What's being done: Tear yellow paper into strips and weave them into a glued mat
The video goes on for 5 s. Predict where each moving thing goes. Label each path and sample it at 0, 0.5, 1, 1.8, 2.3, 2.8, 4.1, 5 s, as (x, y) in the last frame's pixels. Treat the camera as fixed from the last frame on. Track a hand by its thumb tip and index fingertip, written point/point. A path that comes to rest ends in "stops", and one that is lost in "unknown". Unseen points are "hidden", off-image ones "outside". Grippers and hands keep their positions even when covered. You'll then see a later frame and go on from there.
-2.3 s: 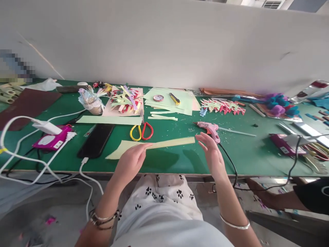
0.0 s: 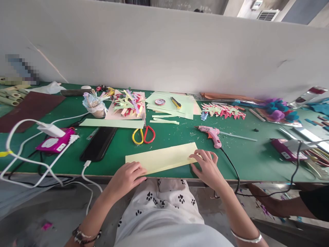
left hand: (146, 176)/(145, 176) (148, 168)/(150, 166) (153, 160)/(156, 157) (150, 159)/(148, 158) (134, 159)/(135, 160) (152, 174)/(157, 159) (136, 175)/(140, 160) (160, 117)/(163, 112)
right hand: (195, 162)/(190, 159) (179, 167)/(176, 161) (178, 156)/(173, 156) (169, 157)/(171, 155) (193, 155)/(193, 154) (183, 159)/(177, 149) (191, 159)/(188, 150) (171, 133)/(160, 136)

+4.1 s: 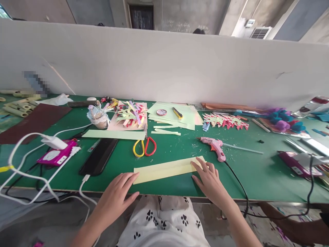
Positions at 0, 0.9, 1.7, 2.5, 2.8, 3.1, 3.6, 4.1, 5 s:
wide yellow paper sheet: (169, 169) (163, 176) (153, 152) (159, 147) (153, 148) (150, 149) (155, 148) (165, 143) (163, 140)
left hand: (137, 192)/(141, 175) (162, 131)/(164, 126) unknown
right hand: (195, 174)/(192, 164) (172, 147)/(162, 150) (164, 108)/(164, 105) (165, 103)/(168, 111) (163, 104)/(164, 112) (163, 105)/(164, 113) (161, 105)/(162, 114) (168, 100)/(170, 110) (165, 106)/(171, 113)

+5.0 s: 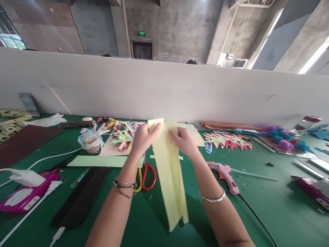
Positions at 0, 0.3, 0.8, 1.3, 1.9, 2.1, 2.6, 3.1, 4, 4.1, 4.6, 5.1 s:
wide yellow paper sheet: (169, 173) (166, 170) (167, 140) (165, 132) (169, 170) (168, 167) (178, 182) (173, 180) (175, 172) (175, 170) (171, 160) (170, 159)
left hand: (160, 125)/(157, 132) (163, 131)/(160, 134) (160, 153)/(160, 150) (138, 126)/(145, 130) (140, 118)/(141, 117) (154, 127)/(153, 124) (166, 124)/(164, 134) (164, 122)/(162, 132) (160, 120)/(160, 123) (165, 123)/(163, 122) (167, 124)/(165, 130) (167, 122)/(163, 135)
right hand: (170, 131)/(176, 139) (172, 129)/(177, 136) (190, 120)/(188, 126) (175, 129)/(179, 119) (162, 145)/(174, 151) (164, 135)/(169, 142) (174, 126)/(178, 137) (174, 126)/(181, 137) (174, 125)/(179, 137) (177, 123)/(181, 137) (170, 129)/(179, 144) (171, 128)/(178, 144)

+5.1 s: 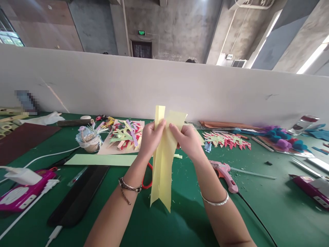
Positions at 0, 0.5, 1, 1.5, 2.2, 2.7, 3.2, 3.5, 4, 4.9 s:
wide yellow paper sheet: (169, 156) (172, 141) (171, 148) (176, 134) (173, 132) (172, 128) (176, 125) (172, 126) (169, 138) (171, 128)
narrow creased yellow paper strip: (157, 154) (163, 142) (160, 141) (163, 123) (159, 120) (165, 106) (173, 99) (172, 94) (173, 89) (152, 79)
left hand: (166, 120)/(161, 133) (163, 118)/(165, 126) (166, 121)/(164, 129) (171, 124)/(170, 131) (167, 121)/(168, 128) (166, 121)/(164, 132) (167, 124)/(165, 132) (164, 121)/(161, 132) (165, 122)/(161, 133) (161, 120)/(162, 127)
right hand: (170, 125)/(177, 142) (173, 122)/(175, 138) (170, 125)/(177, 141) (177, 118)/(178, 134) (175, 120)/(176, 136) (174, 123)/(175, 139) (181, 118)/(181, 134) (173, 123)/(174, 137) stops

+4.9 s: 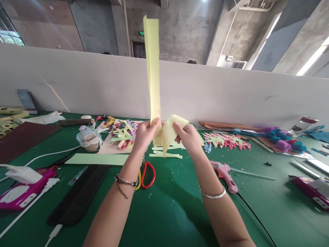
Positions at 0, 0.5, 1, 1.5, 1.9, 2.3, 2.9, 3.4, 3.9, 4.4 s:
wide yellow paper sheet: (172, 128) (170, 127) (169, 129) (169, 131) (168, 132) (172, 128) (181, 134) (169, 126) (169, 126) (111, 125)
narrow creased yellow paper strip: (154, 79) (176, 68) (178, 64) (180, 69) (183, 70) (139, 55) (153, 71) (150, 67) (151, 68) (165, 100)
left hand: (162, 119)/(163, 126) (162, 121)/(158, 132) (165, 123)/(161, 129) (164, 121)/(161, 129) (162, 121)/(160, 131) (143, 114)/(144, 121) (145, 114)/(150, 122) (140, 113)/(145, 119) (131, 112)/(135, 117) unknown
right hand: (174, 123)/(175, 136) (171, 125)/(175, 143) (174, 123)/(176, 137) (171, 124)/(172, 137) (170, 124)/(173, 138) (176, 122)/(177, 134) (182, 134)/(179, 126) (174, 123)/(168, 121) (183, 125)/(181, 127) (121, 117)/(116, 121)

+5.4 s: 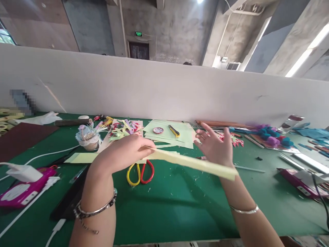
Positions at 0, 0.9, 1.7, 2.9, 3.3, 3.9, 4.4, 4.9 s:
narrow creased yellow paper strip: (190, 163) (172, 218) (172, 217) (181, 209) (175, 206) (183, 200) (172, 202) (182, 191)
left hand: (154, 152)/(152, 159) (167, 158)/(164, 165) (169, 160)/(163, 169) (167, 157)/(162, 168) (169, 160)/(164, 169) (172, 161)/(169, 168) (168, 158)/(164, 166) (173, 163)/(167, 172)
right hand: (219, 129)/(195, 126) (167, 162)/(173, 166) (168, 160)/(172, 169) (170, 156)/(173, 168) (169, 157)/(172, 169) (174, 154)/(176, 166) (170, 160)/(174, 170) (172, 157)/(176, 167)

